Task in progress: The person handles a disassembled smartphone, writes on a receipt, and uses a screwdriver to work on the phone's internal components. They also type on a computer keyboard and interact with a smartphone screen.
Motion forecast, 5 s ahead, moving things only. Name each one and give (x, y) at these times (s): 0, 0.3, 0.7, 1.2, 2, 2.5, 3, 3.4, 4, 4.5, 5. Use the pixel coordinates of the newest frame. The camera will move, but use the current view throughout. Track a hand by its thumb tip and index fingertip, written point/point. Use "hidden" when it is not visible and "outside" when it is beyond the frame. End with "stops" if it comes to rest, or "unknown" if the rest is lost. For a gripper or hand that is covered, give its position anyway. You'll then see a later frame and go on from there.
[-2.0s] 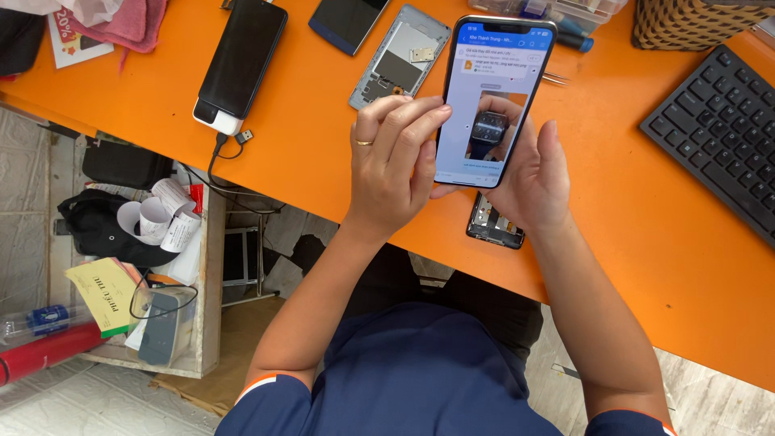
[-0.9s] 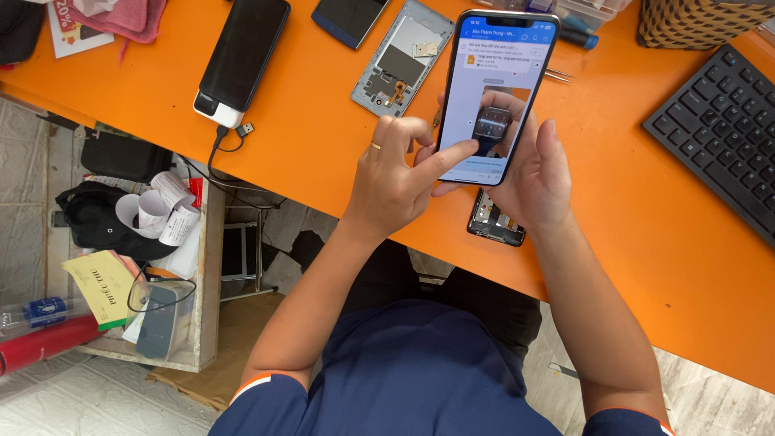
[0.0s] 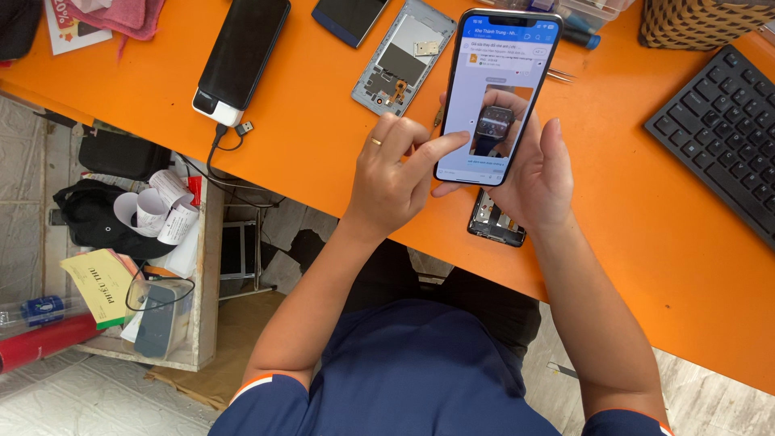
left hand: (431, 149)/(458, 137) (427, 150)/(459, 135) (441, 147)/(488, 148) (437, 156)/(477, 138) (456, 180)/(487, 147) (458, 173)/(493, 153) (465, 170)/(497, 153) (456, 175)/(479, 159) (465, 180)/(490, 143) (461, 193)/(473, 158) (461, 182)/(479, 149)
right hand: (549, 126)/(480, 105) (551, 126)/(477, 108) (550, 128)/(478, 112) (549, 133)/(464, 81) (553, 141)/(479, 106) (557, 138)/(490, 100) (558, 136)/(492, 98) (551, 136)/(486, 103) (552, 135)/(488, 99) (548, 135)/(486, 99) (523, 139)/(463, 81)

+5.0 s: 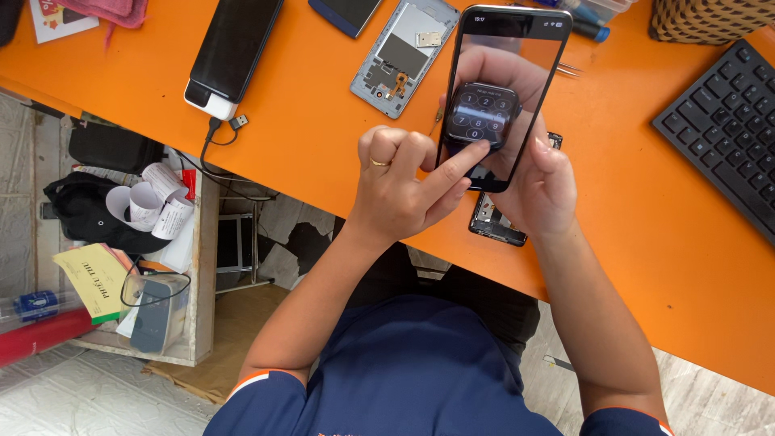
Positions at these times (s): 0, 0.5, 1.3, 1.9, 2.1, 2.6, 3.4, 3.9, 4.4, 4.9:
black notched touchscreen smartphone: (503, 99) (533, 85) (541, 95) (511, 106) (544, 60) (611, 43) (564, 71) (566, 71) (561, 70) (555, 74)
left hand: (463, 185)/(482, 150) (428, 202)/(429, 185) (340, 253)/(347, 250) (368, 283)/(378, 277) (366, 252)/(370, 233) (350, 236)/(353, 234) (381, 284)/(377, 262) (520, 159)/(547, 135) (522, 126)/(564, 61) (518, 147)/(558, 103)
right hand: (532, 146)/(467, 80) (524, 134)/(500, 63) (533, 163)/(527, 94) (555, 121)/(501, 94) (599, 80)/(532, 59) (647, 86)/(597, 43) (594, 115)/(558, 73) (568, 117)/(563, 68) (551, 143)/(552, 73) (559, 122)/(546, 83)

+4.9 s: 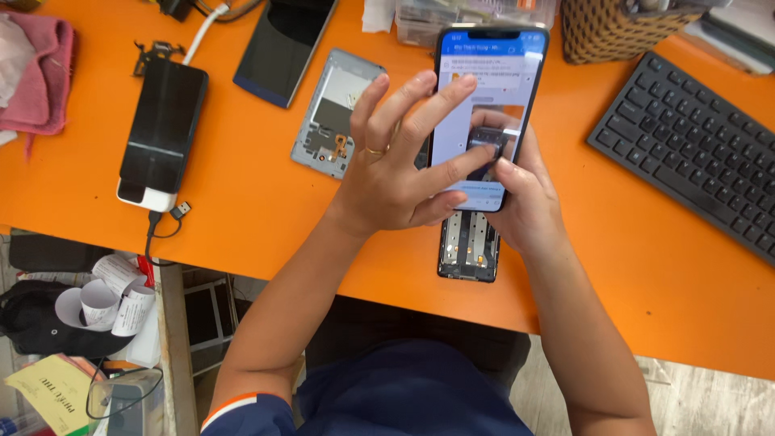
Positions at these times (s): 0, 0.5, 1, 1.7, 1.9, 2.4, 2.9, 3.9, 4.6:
black notched touchscreen smartphone: (486, 120) (491, 120) (494, 120) (498, 120) (500, 118) (502, 114) (501, 112) (509, 104) (487, 103)
left hand: (459, 210)/(493, 152) (452, 200)/(485, 144) (439, 189)/(467, 125) (427, 189)/(452, 132) (399, 185)/(406, 165) (402, 179)/(403, 171) (410, 184)/(409, 175) (415, 159)/(425, 153) (427, 170)/(422, 114)
right hand: (499, 166)/(480, 127) (491, 163)/(470, 89) (496, 185)/(491, 117) (500, 188)/(494, 111) (505, 178)/(487, 115) (531, 157)/(494, 109) (536, 159)/(517, 103) (486, 189)/(522, 106) (516, 150)/(501, 91)

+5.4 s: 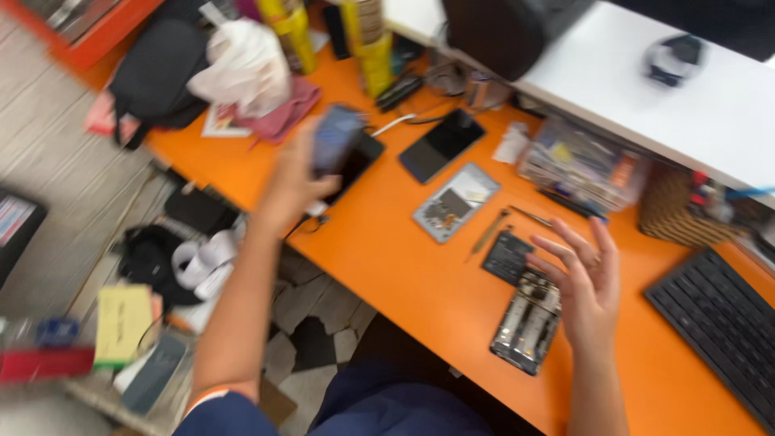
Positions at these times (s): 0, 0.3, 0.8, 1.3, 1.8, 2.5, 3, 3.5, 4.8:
black notched touchscreen smartphone: (335, 143) (289, 154) (291, 159) (285, 162) stops
smartwatch with dark blue strap: (673, 59) (673, 59) (656, 57) (685, 159) (652, 271) (648, 268) (635, 260) (627, 243) (599, 257)
left hand: (336, 189)/(324, 122) (289, 185)/(274, 138) (287, 192)/(278, 156) (356, 174)/(364, 164) (606, 310)/(604, 253) (604, 320)/(592, 258) (596, 307)/(582, 249) (592, 287)/(580, 234) (572, 287)/(570, 233)
right hand: (572, 266)/(589, 226) (600, 211)/(587, 200) (670, 54)/(683, 63) (675, 145)/(661, 144) (576, 271)/(620, 261) (608, 266)/(606, 257) (577, 281)/(621, 268) (596, 279)/(624, 269) (584, 289)/(551, 252)

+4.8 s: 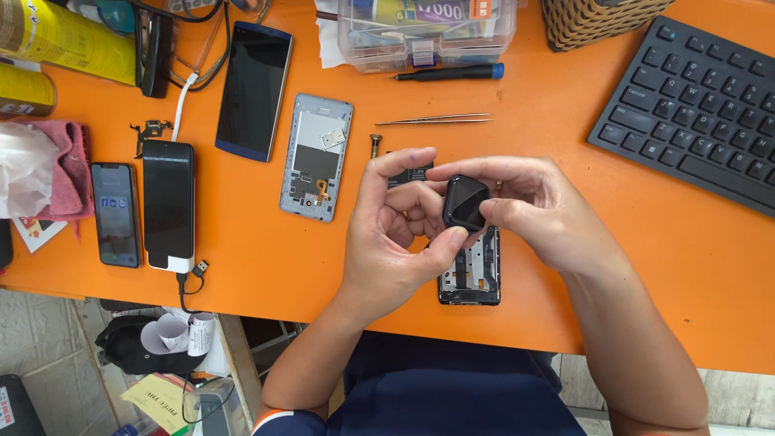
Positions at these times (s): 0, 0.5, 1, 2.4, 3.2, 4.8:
black notched touchscreen smartphone: (116, 214) (116, 214) (116, 214) (116, 214) (116, 214) (200, 187)
smartwatch with dark blue strap: (465, 205) (468, 197) (494, 146) (495, 151) (487, 145) hidden
left hand: (463, 239)/(431, 163) (463, 228)/(436, 155) (487, 171)/(469, 100) (485, 179)/(466, 102) (422, 187)/(406, 139) (255, 253)/(177, 208)
right hand: (487, 220)/(432, 185) (486, 210)/(440, 177) (513, 160)/(471, 120) (512, 164)/(482, 123) (506, 137)/(489, 103) unknown

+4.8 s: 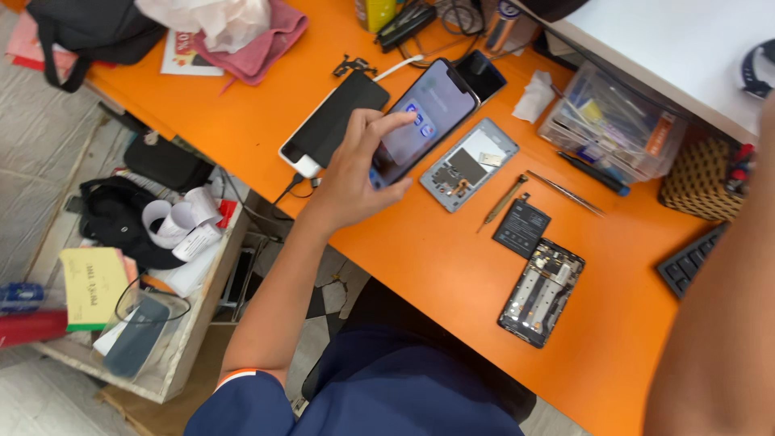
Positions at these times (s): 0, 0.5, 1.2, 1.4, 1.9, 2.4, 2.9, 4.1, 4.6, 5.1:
black notched touchscreen smartphone: (420, 122) (594, 192) (611, 198) (613, 199) (606, 204) (605, 207) (609, 211) (648, 208) (632, 207) outside
left hand: (411, 191)/(413, 123) (583, 255)/(588, 194) (624, 210)/(639, 174) (622, 192)/(640, 170) (594, 193)/(615, 174) (588, 191)/(607, 183) (589, 196)/(608, 193) (597, 217)/(632, 215) (602, 224)/(633, 238) (578, 190)/(611, 181)

